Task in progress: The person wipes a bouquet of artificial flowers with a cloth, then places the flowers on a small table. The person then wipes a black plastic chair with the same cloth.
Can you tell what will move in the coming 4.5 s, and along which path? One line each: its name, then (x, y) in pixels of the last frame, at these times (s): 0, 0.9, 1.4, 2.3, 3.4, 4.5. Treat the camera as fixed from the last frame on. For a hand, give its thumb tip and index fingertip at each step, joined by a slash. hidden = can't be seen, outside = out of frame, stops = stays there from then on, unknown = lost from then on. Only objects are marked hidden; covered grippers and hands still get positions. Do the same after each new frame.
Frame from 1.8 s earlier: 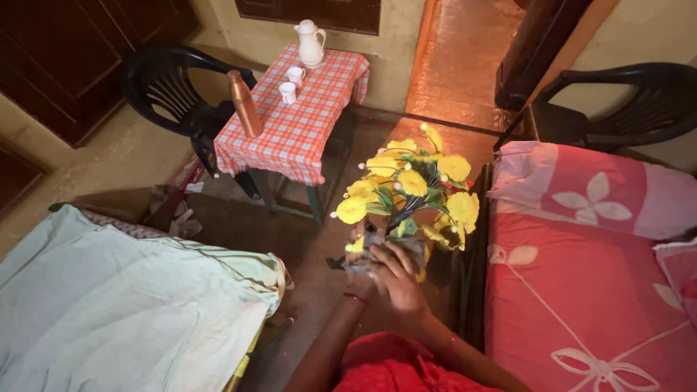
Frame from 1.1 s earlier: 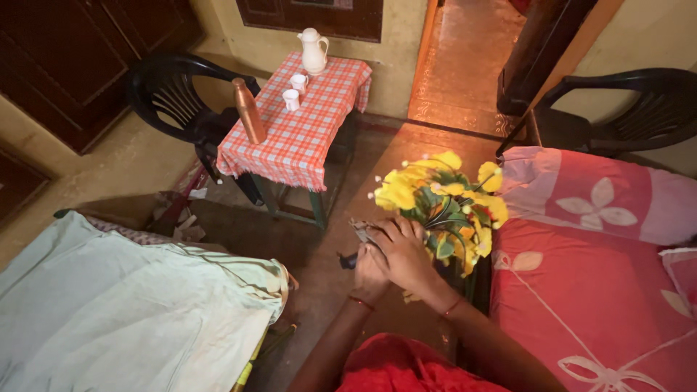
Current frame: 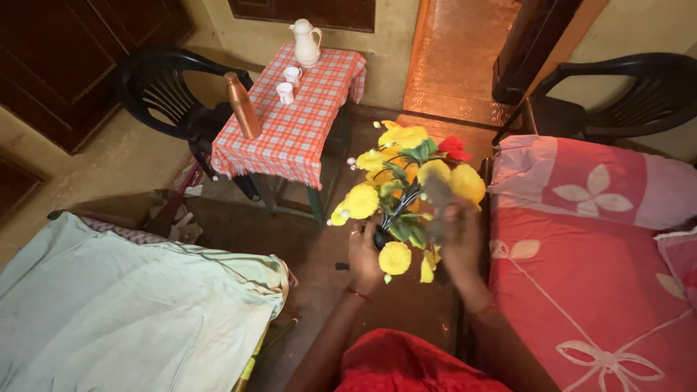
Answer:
artificial flower bouquet in black vase: (401, 205) (405, 198) (401, 203) (384, 182) (383, 193) (414, 187)
grey cleaning cloth: (438, 205) (407, 222) (410, 221) (412, 212) (392, 242) (450, 261)
left hand: (397, 243)/(378, 214) (388, 248)/(375, 221) (389, 244)/(378, 222) (363, 229)/(382, 219) (377, 217)/(396, 216) (409, 239)/(406, 220)
right hand: (446, 211)/(449, 204) (399, 235)/(387, 220) (411, 237)/(394, 220) (415, 228)/(416, 224) (387, 274)/(398, 245) (456, 254)/(453, 237)

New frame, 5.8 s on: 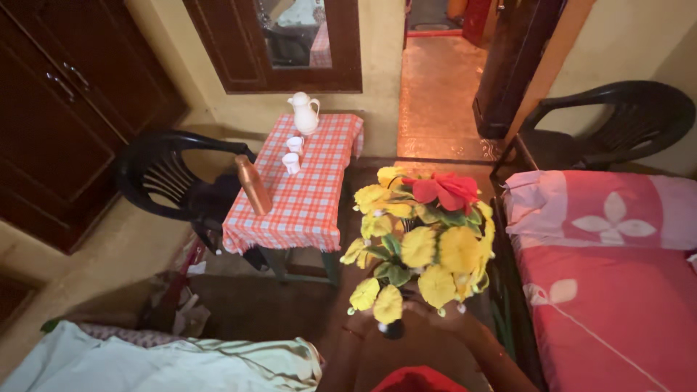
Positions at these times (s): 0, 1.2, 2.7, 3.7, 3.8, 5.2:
artificial flower bouquet in black vase: (419, 245) (411, 210) (378, 236) (395, 223) (395, 227) (410, 243)
grey cleaning cloth: hidden hidden hidden (494, 179) (464, 191) hidden
left hand: (384, 294)/(389, 272) (404, 246)/(404, 233) (374, 249)/(379, 238) (368, 244)/(356, 226) (372, 244)/(362, 226) (375, 229)/(361, 219)
right hand: (406, 307)/(401, 288) (420, 249)/(412, 235) (413, 246)/(401, 234) (500, 164)/(500, 173) (450, 199)/(454, 188) (396, 251)/(397, 235)

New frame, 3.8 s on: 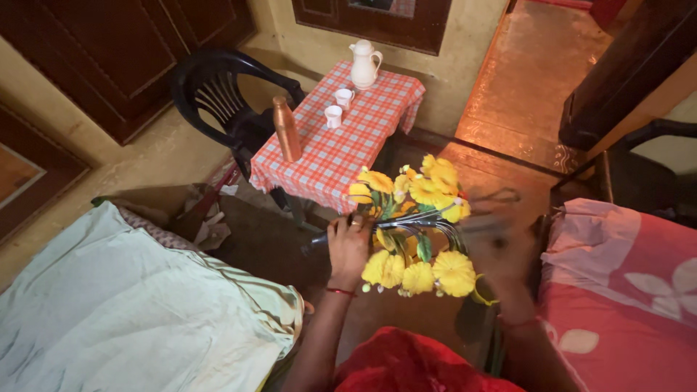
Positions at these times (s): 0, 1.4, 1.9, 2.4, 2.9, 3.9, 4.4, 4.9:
artificial flower bouquet in black vase: (405, 229) (414, 251) (394, 237) (399, 250) (376, 253) (426, 247) (431, 260) (423, 257)
grey cleaning cloth: (490, 223) hidden (389, 265) (395, 249) (392, 271) (441, 228) (428, 248) (481, 235)
left hand: (374, 238)/(370, 217) (381, 226)/(373, 208) (362, 222)/(361, 210) (363, 225)/(366, 220) (341, 221)/(345, 219) (400, 225)/(392, 213) (404, 226)/(401, 218) (392, 223)/(388, 215)
right hand: (470, 227)/(481, 215) (398, 253)/(406, 236) (389, 264)/(387, 236) (384, 251)/(394, 236) (397, 282)/(393, 256) (468, 236)/(467, 228) (427, 266)/(434, 246) (488, 235)/(483, 231)

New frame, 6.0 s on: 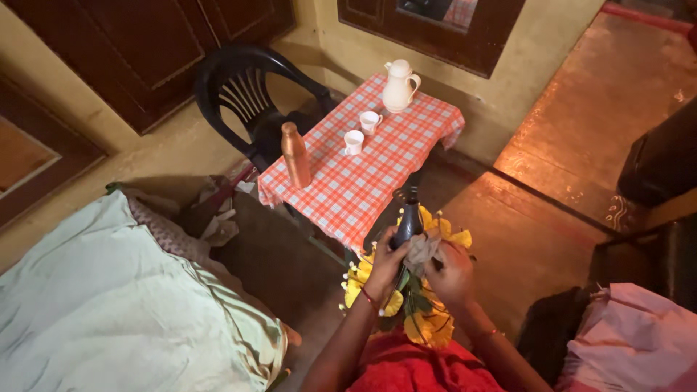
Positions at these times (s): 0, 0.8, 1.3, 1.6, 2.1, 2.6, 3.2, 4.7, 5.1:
artificial flower bouquet in black vase: (409, 278) (420, 253) (415, 251) (399, 256) (381, 228) (379, 238) (372, 241) (408, 192) (409, 193)
grey cleaning cloth: (424, 250) (436, 214) (421, 199) (427, 225) (389, 227) (429, 173) (394, 234) hidden hidden
left hand: (411, 244)/(407, 233) (449, 244)/(435, 214) (435, 224)/(406, 205) (403, 215)/(384, 209) (354, 194)/(354, 189) (331, 205)/(343, 192) (317, 199)/(331, 195) (382, 219)/(387, 210) (384, 227)/(380, 212)
right hand: (426, 256)/(427, 248) (437, 225)/(429, 201) (419, 214)/(418, 204) (438, 225)/(425, 213) (403, 241)/(393, 219) (430, 182)/(423, 173) (391, 249)/(380, 228) (429, 218)/(421, 222) (430, 212)/(424, 193)

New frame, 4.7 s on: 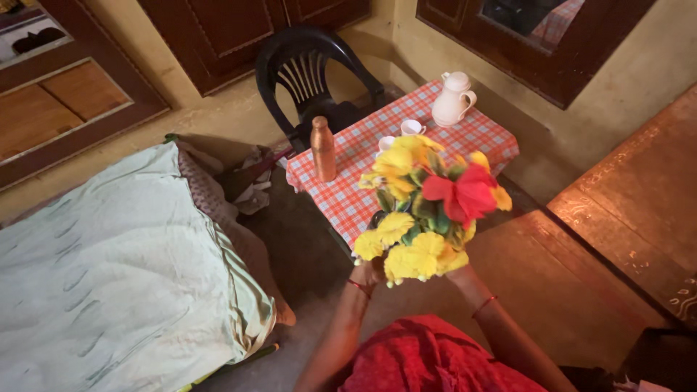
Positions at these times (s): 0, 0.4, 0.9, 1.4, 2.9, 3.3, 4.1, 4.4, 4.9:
artificial flower bouquet in black vase: (423, 212) (424, 213) (418, 229) (415, 229) (393, 238) (378, 233) (376, 205) (384, 203) (337, 192)
grey cleaning cloth: hidden hidden hidden (477, 207) (495, 229) (427, 222) (452, 248) (418, 229) (373, 273)
left hand: (388, 234)/(396, 225) (389, 242)/(390, 225) (397, 255)/(398, 233) (397, 257)/(400, 237) (356, 248)/(358, 234) (373, 265)/(373, 245) (371, 244)/(369, 233) (376, 246)/(372, 233) (356, 232)/(348, 217)
right hand: (436, 246)/(427, 247) (438, 240)/(438, 218) (444, 264)/(445, 230) (511, 223)/(476, 182) (511, 204)/(502, 207) (427, 233)/(426, 215) (464, 243)/(459, 232) (400, 247)/(410, 226) (396, 283)/(384, 268)

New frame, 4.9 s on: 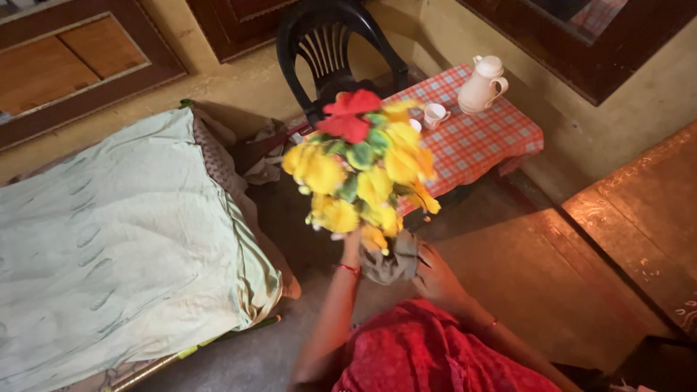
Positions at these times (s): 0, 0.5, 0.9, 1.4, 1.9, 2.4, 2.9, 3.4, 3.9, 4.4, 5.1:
artificial flower bouquet in black vase: (359, 174) (363, 192) (350, 188) (366, 174) (372, 177) (426, 200) (438, 202) (438, 207) (437, 221) (444, 225) (410, 242)
grey cleaning cloth: (392, 259) (496, 178) (403, 236) (463, 221) (450, 260) (500, 214) (471, 272) (538, 216) (464, 205) (527, 207) (464, 224)
left hand: (375, 216)/(368, 201) (359, 219)/(373, 206) (353, 210)/(371, 201) (356, 197)/(383, 197) (365, 204)/(390, 207) (401, 233)/(405, 216) (402, 224)/(394, 214) (397, 215)/(396, 199) (405, 219)/(412, 203) (400, 220)/(408, 202) (399, 227)/(404, 216)
right hand: (414, 272)/(404, 256) (453, 194)/(461, 179) (392, 237)/(391, 226) (452, 226)/(456, 200) (455, 243)/(454, 232) (497, 224)/(485, 190) (478, 244)/(477, 232) (562, 220)/(550, 220) (463, 221)/(471, 190) (544, 209)/(535, 197) (474, 233)/(472, 214)

